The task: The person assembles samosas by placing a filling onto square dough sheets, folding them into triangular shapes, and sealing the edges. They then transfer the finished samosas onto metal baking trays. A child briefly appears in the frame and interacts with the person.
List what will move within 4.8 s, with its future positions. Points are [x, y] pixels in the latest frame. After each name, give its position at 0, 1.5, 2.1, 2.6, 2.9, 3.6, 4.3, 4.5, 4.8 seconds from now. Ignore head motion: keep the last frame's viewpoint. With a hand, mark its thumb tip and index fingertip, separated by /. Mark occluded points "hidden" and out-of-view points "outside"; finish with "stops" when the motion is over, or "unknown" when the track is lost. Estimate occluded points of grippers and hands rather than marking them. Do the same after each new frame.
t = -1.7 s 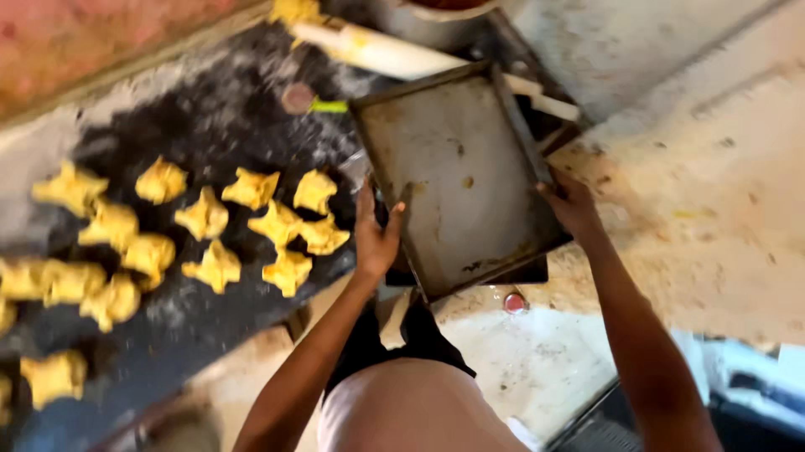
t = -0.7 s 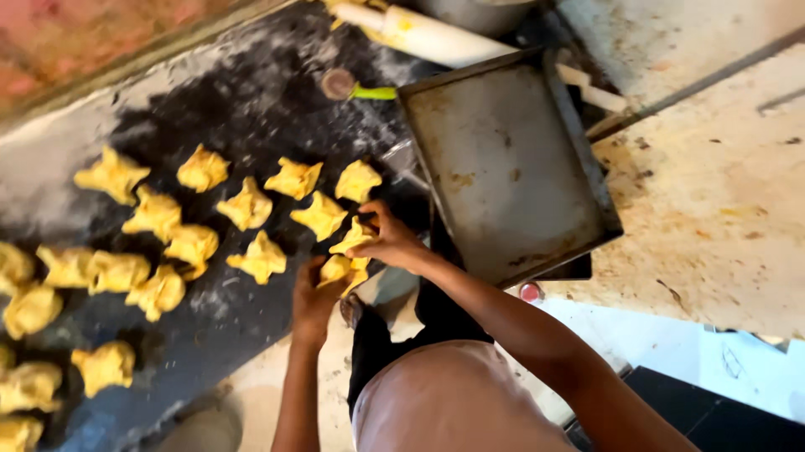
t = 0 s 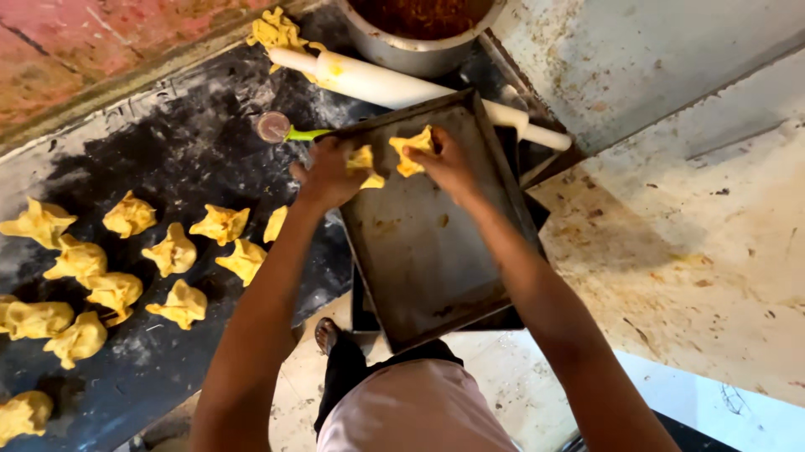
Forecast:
folded yellow samosa: [413, 151] [456, 131] stops
folded yellow samosa: [244, 261] [231, 264] [404, 166] stops
folded yellow samosa: [181, 304] [195, 297] [276, 285] [383, 226] [377, 226] [369, 225] stops
folded yellow samosa: [277, 225] [277, 225] [277, 225] [277, 225] [277, 225] [282, 233] [426, 223] [428, 224] [432, 217]
folded yellow samosa: [221, 225] [221, 225] [221, 225] [221, 225] [221, 225] [237, 210] [400, 284] [401, 283] [382, 268]
left hand: [369, 176]/[352, 147] [204, 303]/[184, 309] [280, 298]/[277, 271] [390, 237]/[374, 209] [378, 238]/[360, 201] [253, 208]/[220, 220] [401, 303]/[396, 265] [409, 300]/[400, 253] [453, 279]/[448, 227]
right hand: [405, 150]/[416, 135] [233, 285]/[243, 245] [390, 178]/[398, 164] [433, 159]/[444, 135] [393, 178]/[389, 155] [277, 256]/[281, 211] [443, 212]/[438, 197] [442, 213]/[432, 200] [442, 205]/[431, 198]

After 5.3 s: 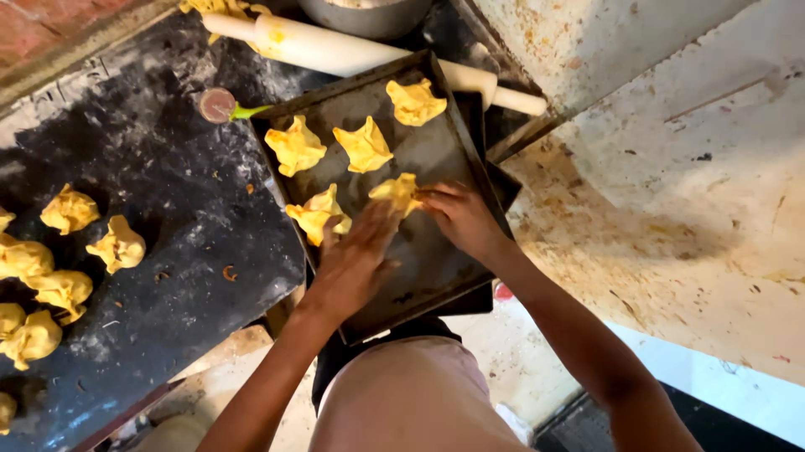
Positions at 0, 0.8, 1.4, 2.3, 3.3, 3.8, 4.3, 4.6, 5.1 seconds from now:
folded yellow samosa: [346, 275] [364, 300] [363, 293] stops
folded yellow samosa: [118, 245] [118, 245] [131, 238] [435, 152] [446, 148] stops
folded yellow samosa: [62, 289] [62, 289] [74, 282] [148, 274] [416, 268] [405, 267] stops
folded yellow samosa: [23, 257] [23, 257] [23, 257] [23, 257] [23, 257] [57, 242] [75, 247] [402, 260] [473, 237]
left hand: [390, 269]/[392, 212] [362, 327]/[355, 277] [78, 292]/[46, 293] [154, 273]/[149, 248] [308, 268]/[304, 249] [50, 230]/[51, 238] [90, 250]/[79, 230] [367, 264]/[360, 213] [377, 168]/[366, 91]
right hand: [423, 210]/[415, 192] [400, 216]/[397, 203] [119, 252]/[154, 223] [431, 157]/[449, 138] [437, 254]/[432, 232] [394, 268]/[398, 243] [429, 275]/[433, 246] [397, 289]/[412, 231] [465, 247]/[478, 219]

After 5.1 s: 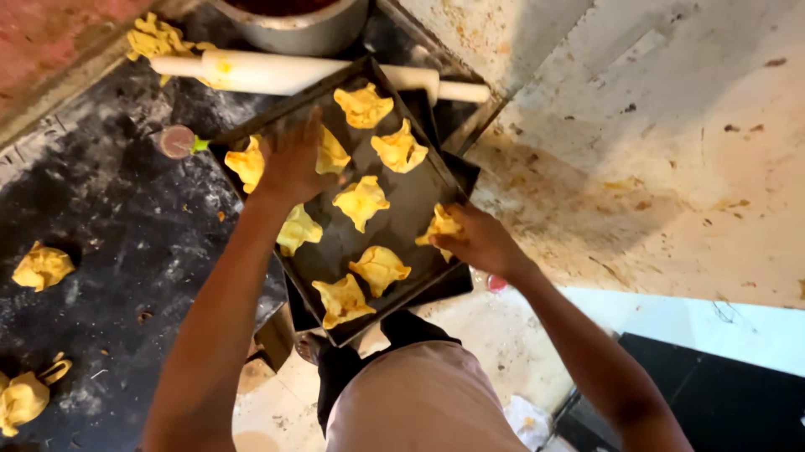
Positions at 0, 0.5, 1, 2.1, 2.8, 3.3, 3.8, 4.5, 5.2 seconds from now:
folded yellow samosa: [362, 105] [362, 105] [362, 105] [362, 105] [361, 106] [362, 89] stops
folded yellow samosa: [330, 153] [312, 128] [301, 127] stops
folded yellow samosa: [298, 230] [298, 230] [301, 225] [280, 214] stops
folded yellow samosa: [361, 201] [361, 201] [353, 209] [338, 179] stops
folded yellow samosa: [23, 401] [23, 401] [23, 401] [23, 401] [23, 401] [23, 401] [23, 401] [37, 429] [358, 224]
folded yellow samosa: outside outside outside outside outside outside outside outside [309, 255]
left hand: [337, 180]/[313, 108] [322, 159]/[284, 74] [313, 253]/[289, 169] [359, 328]/[333, 248] [284, 318]/[197, 275] [189, 414]/[85, 423] outside outside [310, 258]/[298, 234]
right hand: [433, 239]/[442, 211] [437, 223]/[449, 179] [373, 224]/[323, 179] [410, 283]/[362, 252] [387, 141]/[364, 95] [380, 117]/[346, 58] [25, 374]/[61, 350] [40, 437]/[44, 402] [360, 226]/[362, 203]

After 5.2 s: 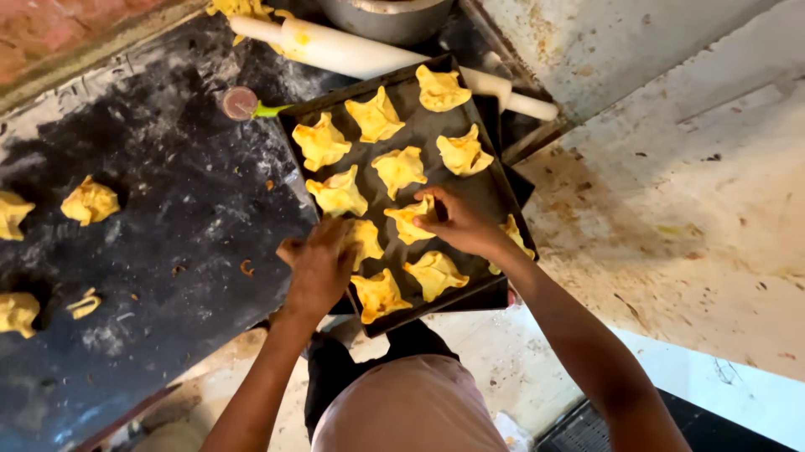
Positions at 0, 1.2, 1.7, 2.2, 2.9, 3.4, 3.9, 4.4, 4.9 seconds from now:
folded yellow samosa: [337, 192] [346, 187] [332, 176] stops
folded yellow samosa: [16, 313] [16, 313] [16, 313] [16, 313] [44, 270] [24, 256] [451, 189] [460, 200] [460, 200]
left hand: [361, 244]/[354, 217] [350, 217]/[343, 127] [345, 198]/[302, 104] [206, 320]/[108, 300] [61, 275]/[59, 292] [30, 258]/[23, 240] [457, 212]/[448, 181] [448, 186]/[435, 162] [283, 253]/[263, 236]
right hand: [413, 222]/[416, 199] [414, 188]/[384, 140] [433, 140]/[421, 87] [445, 109]/[436, 49] [235, 259]/[217, 212] [409, 258]/[418, 220] [503, 231]/[502, 217] [507, 176]/[503, 161] [467, 167]/[433, 123]

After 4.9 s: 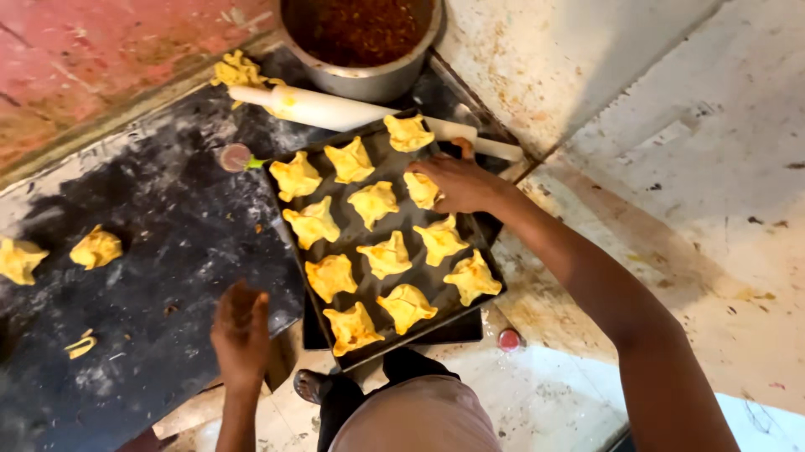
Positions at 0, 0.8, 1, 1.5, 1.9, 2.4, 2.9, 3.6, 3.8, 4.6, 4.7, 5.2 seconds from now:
dark metal baking tray: [382, 236] [390, 234] [361, 252] [141, 384] [184, 365] [183, 334] [181, 318] stops
folded yellow samosa: [423, 188] [242, 293] stops
folded yellow samosa: outside outside outside outside outside outside outside [4, 431] [227, 342] [341, 303] [339, 306] [325, 303]
folded yellow samosa: outside outside outside outside outside outside outside [176, 382] [341, 327] [379, 309] stops
left hand: [265, 294]/[248, 278] [294, 228]/[304, 223] [262, 252]/[274, 249] [33, 375]/[53, 361] [101, 352]/[110, 344] [98, 313]/[89, 299] outside [6, 450]/[34, 398] [226, 367]/[242, 332] [334, 326]/[342, 287] [336, 328]/[341, 282] outside
right hand: [441, 209]/[407, 171] [469, 217]/[472, 209] [447, 236]/[451, 223] [259, 367]/[266, 350] [277, 365]/[283, 353] [265, 344]/[281, 332] outside [167, 417]/[204, 345] [328, 355]/[346, 303] [378, 329]/[378, 289] [384, 330]/[385, 286] [105, 429]/[108, 405]

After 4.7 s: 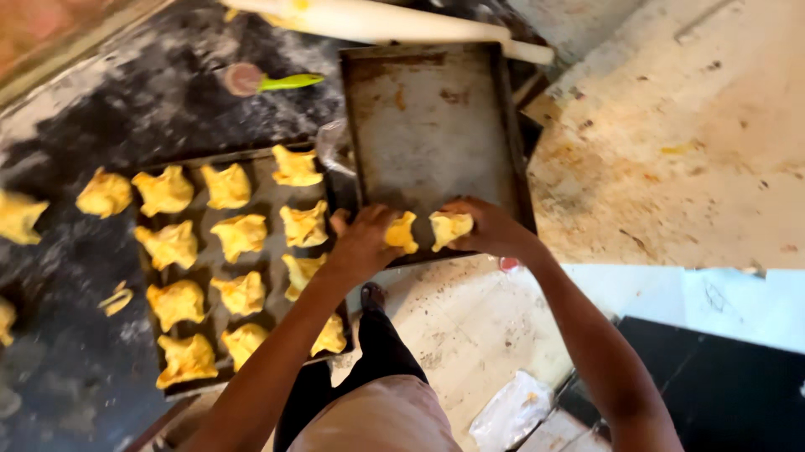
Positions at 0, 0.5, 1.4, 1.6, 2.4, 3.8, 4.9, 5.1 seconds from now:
folded yellow samosa: outside outside outside [285, 312] hidden [497, 194] stops
folded yellow samosa: outside outside outside outside [385, 160] hidden [377, 143] [377, 143]
folded yellow samosa: outside outside outside outside hidden [54, 323] [433, 160] [433, 160]
folded yellow samosa: outside outside outside outside hidden [29, 342] [484, 136] [480, 155]
left hand: [401, 254]/[399, 208] outside outside outside [381, 156]/[361, 115] [45, 351]/[1, 333] [493, 145]/[482, 118] [461, 160]/[453, 106]
right hand: [450, 249]/[443, 207] [200, 381]/[193, 360] outside [296, 336]/[300, 281] [435, 183]/[440, 135] [35, 348]/[36, 298] [481, 162]/[486, 97] [478, 175]/[472, 132]

